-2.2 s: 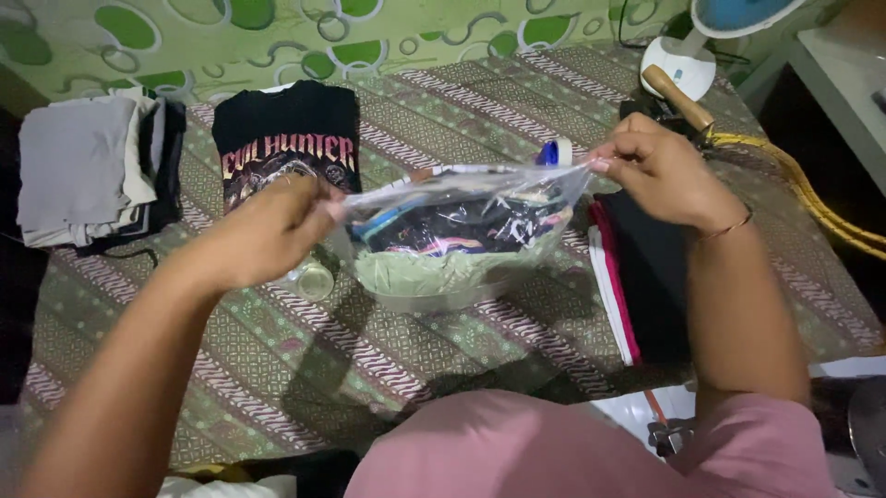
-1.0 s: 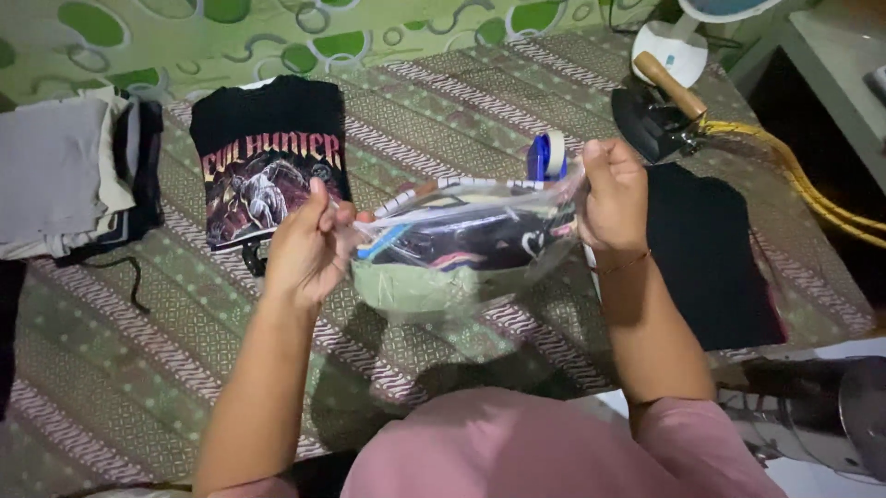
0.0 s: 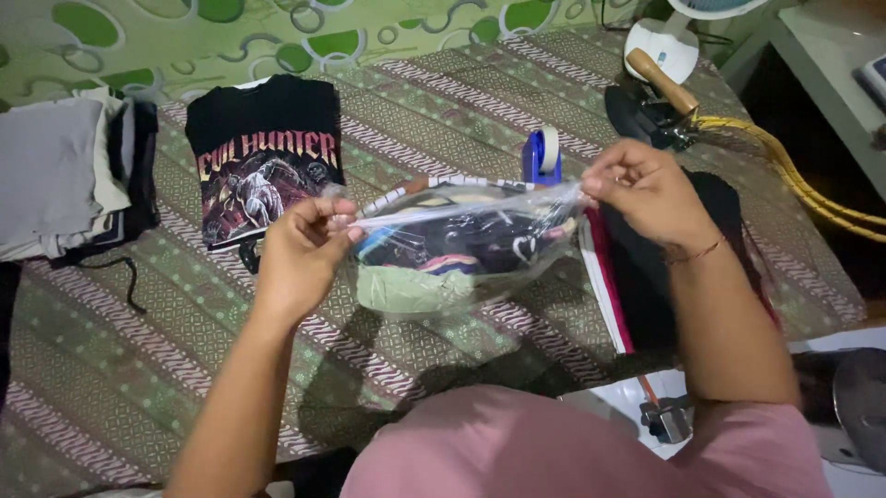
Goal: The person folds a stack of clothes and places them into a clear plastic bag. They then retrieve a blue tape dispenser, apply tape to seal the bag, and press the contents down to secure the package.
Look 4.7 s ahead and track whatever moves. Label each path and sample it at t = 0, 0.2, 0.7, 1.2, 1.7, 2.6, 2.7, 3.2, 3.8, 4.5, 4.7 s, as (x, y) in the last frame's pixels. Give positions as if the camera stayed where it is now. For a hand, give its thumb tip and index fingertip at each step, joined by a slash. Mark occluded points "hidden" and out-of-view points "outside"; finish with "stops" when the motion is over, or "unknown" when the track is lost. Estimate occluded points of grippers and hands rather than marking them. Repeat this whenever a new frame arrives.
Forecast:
left hand: (361, 236)/(350, 209) (359, 249)/(356, 212) (328, 241)/(349, 216) (324, 223)/(336, 220) (345, 221)/(347, 249) (411, 232)/(356, 237) (401, 231)/(355, 239) (395, 229)/(361, 242) (396, 208)/(370, 223) (400, 201)/(377, 224) (401, 202)/(377, 224)
right hand: (590, 184)/(594, 173) (589, 186)/(585, 178) (566, 213)/(570, 201) (570, 205)/(568, 210) (566, 193)/(562, 200) (565, 168)/(561, 200) (551, 167)/(564, 203) (545, 163)/(562, 201) (536, 147)/(537, 183) (533, 162)/(544, 154) (508, 214)/(523, 174)

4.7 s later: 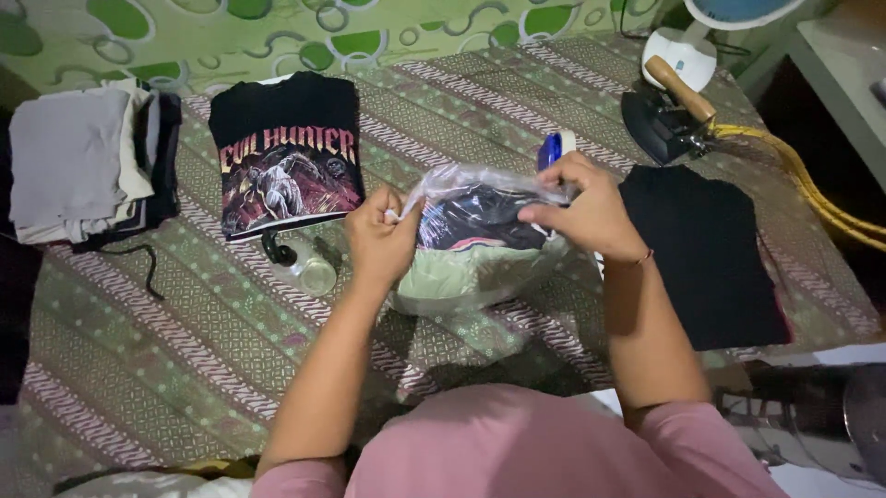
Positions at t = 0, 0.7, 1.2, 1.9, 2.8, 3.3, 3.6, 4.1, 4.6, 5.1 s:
clear plastic bag of folded clothes: (475, 239) (481, 250) (483, 315) (487, 332) (491, 339) (479, 335) (480, 334) (488, 331) (487, 336) (478, 334)
left hand: (417, 206)/(394, 228) (421, 220)/(394, 245) (404, 293)/(370, 318) (410, 322)/(360, 337) (421, 317)/(389, 320) (410, 308)/(404, 305) (417, 315)/(411, 306) (383, 337)/(396, 311) (386, 325)/(367, 337) (388, 320)/(367, 358)
right hand: (522, 220)/(538, 180) (558, 171)/(552, 173) (566, 240)/(576, 243) (587, 336)/(629, 312) (586, 347)/(583, 333) (597, 318)/(572, 311) (591, 336)/(583, 323) (598, 321)/(598, 327) (591, 315)/(605, 326) (574, 312)/(594, 311)

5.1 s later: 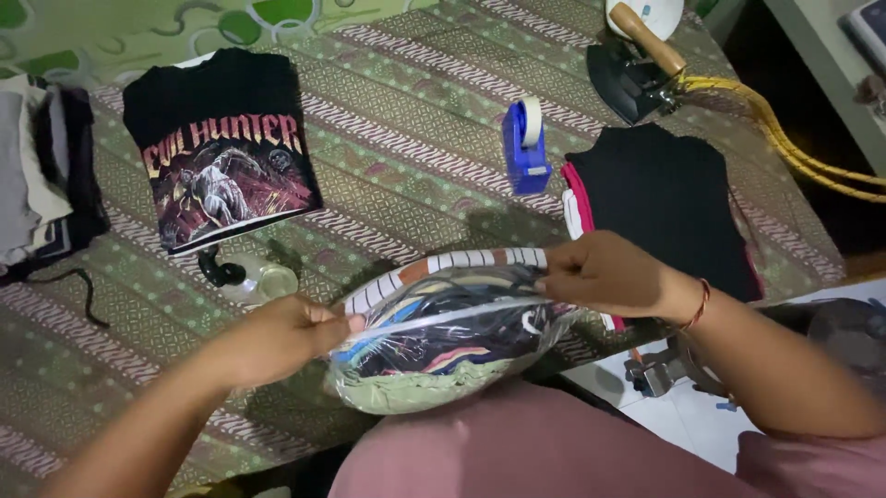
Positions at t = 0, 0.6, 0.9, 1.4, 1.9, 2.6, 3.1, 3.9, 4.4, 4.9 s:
clear plastic bag of folded clothes: (447, 329) (451, 336) (448, 322) (447, 330) (451, 338) (457, 323) (447, 322) (440, 312) (450, 342) (458, 322)
left hand: (347, 327)/(328, 372) (316, 380)/(348, 378) (327, 350)/(317, 339) (311, 383)/(319, 329) (305, 359)/(298, 394) (311, 307)/(339, 359) (322, 331)/(349, 323) (305, 305)/(330, 298) (306, 366)/(309, 340) (335, 349)/(327, 372)
right hand: (545, 292)/(565, 288) (576, 315)/(554, 307) (596, 288)/(572, 279) (574, 299)/(605, 289) (590, 304)/(626, 328) (603, 307)/(628, 333) (604, 300)/(575, 306) (590, 264)/(572, 257) (595, 335)/(605, 348) (595, 275)/(601, 293)

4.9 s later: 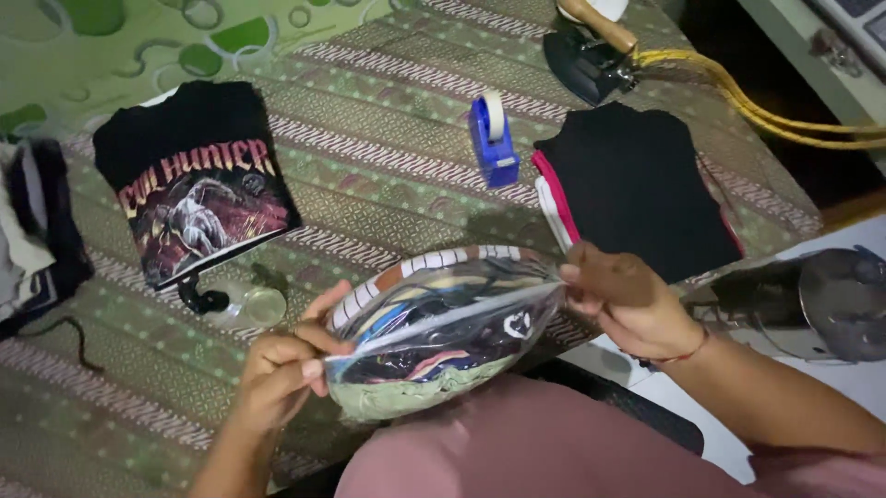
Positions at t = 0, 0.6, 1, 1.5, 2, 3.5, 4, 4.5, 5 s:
clear plastic bag of folded clothes: (440, 332) (436, 328) (440, 340) (436, 346) (427, 350) (429, 353) (420, 342) (413, 340) (416, 330)
left hand: (320, 371)/(313, 394) (299, 369)/(334, 355) (344, 369)/(359, 342) (352, 365)/(359, 350) (375, 366)/(383, 333) (479, 307)/(464, 270) (487, 334)/(453, 292) (472, 326)/(450, 287) (478, 327)/(450, 289)
right hand: (570, 274)/(578, 291) (576, 305)/(587, 310) (551, 315)/(530, 281) (514, 318)/(505, 314) (500, 321)/(495, 318) (477, 291)/(481, 277) (529, 293)/(509, 279) (485, 318)/(482, 280) (579, 217)/(528, 168)

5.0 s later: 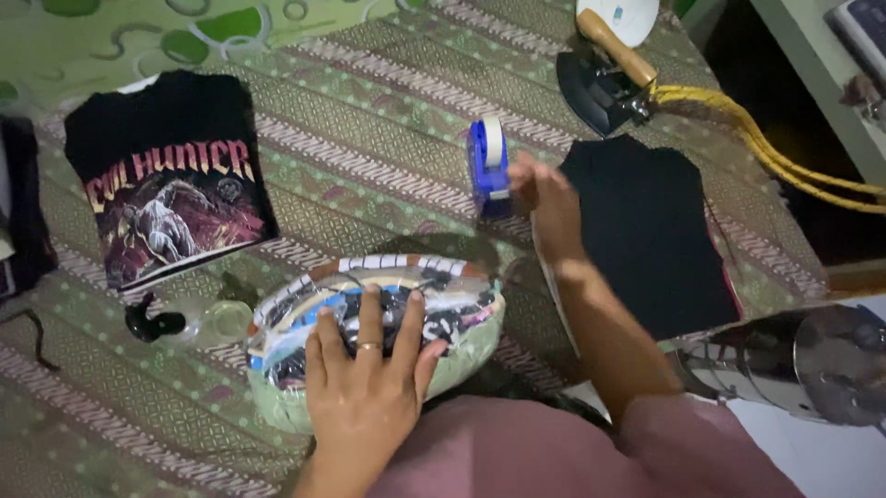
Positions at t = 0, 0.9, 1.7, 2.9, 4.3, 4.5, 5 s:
blue tape dispenser: (489, 166) (487, 169) (457, 181) (459, 176) (469, 171) (473, 172) (482, 169)
left hand: (439, 336)/(411, 296) (440, 326)/(413, 284) (433, 325)/(406, 285) (427, 324)/(401, 281) (432, 320)/(406, 275) stops
right hand: (551, 230)/(505, 178) (502, 180)/(501, 185) (491, 190)/(487, 188) (481, 207)/(474, 201) (486, 193)/(478, 192) (486, 193)/(480, 190) (478, 192)/(467, 201)

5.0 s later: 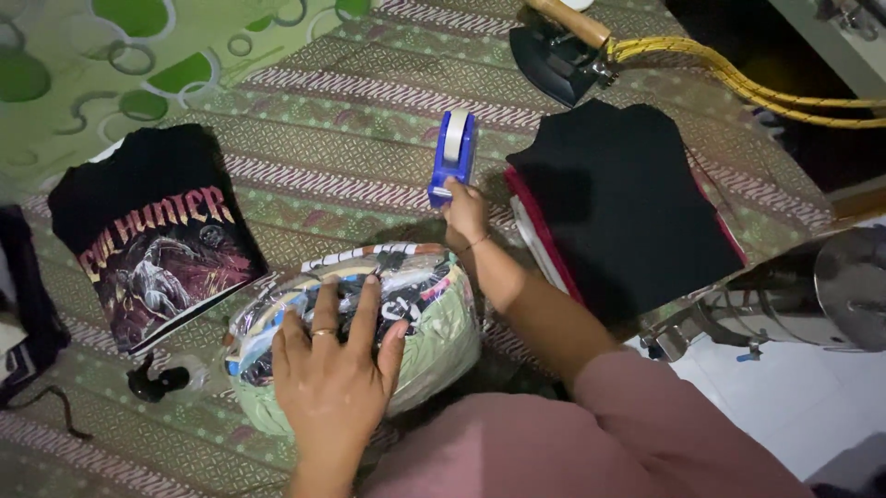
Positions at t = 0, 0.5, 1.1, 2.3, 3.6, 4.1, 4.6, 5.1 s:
blue tape dispenser: (453, 158) (434, 149) (432, 151) (432, 158) (461, 143) (464, 142) (462, 146) (474, 143)
right hand: (452, 181)/(443, 192) (456, 180)/(448, 191) (454, 168)/(451, 173) (453, 178)/(454, 175) (448, 186)/(447, 176) (438, 186)/(449, 176) (426, 190)/(434, 174) (496, 171)/(490, 167)

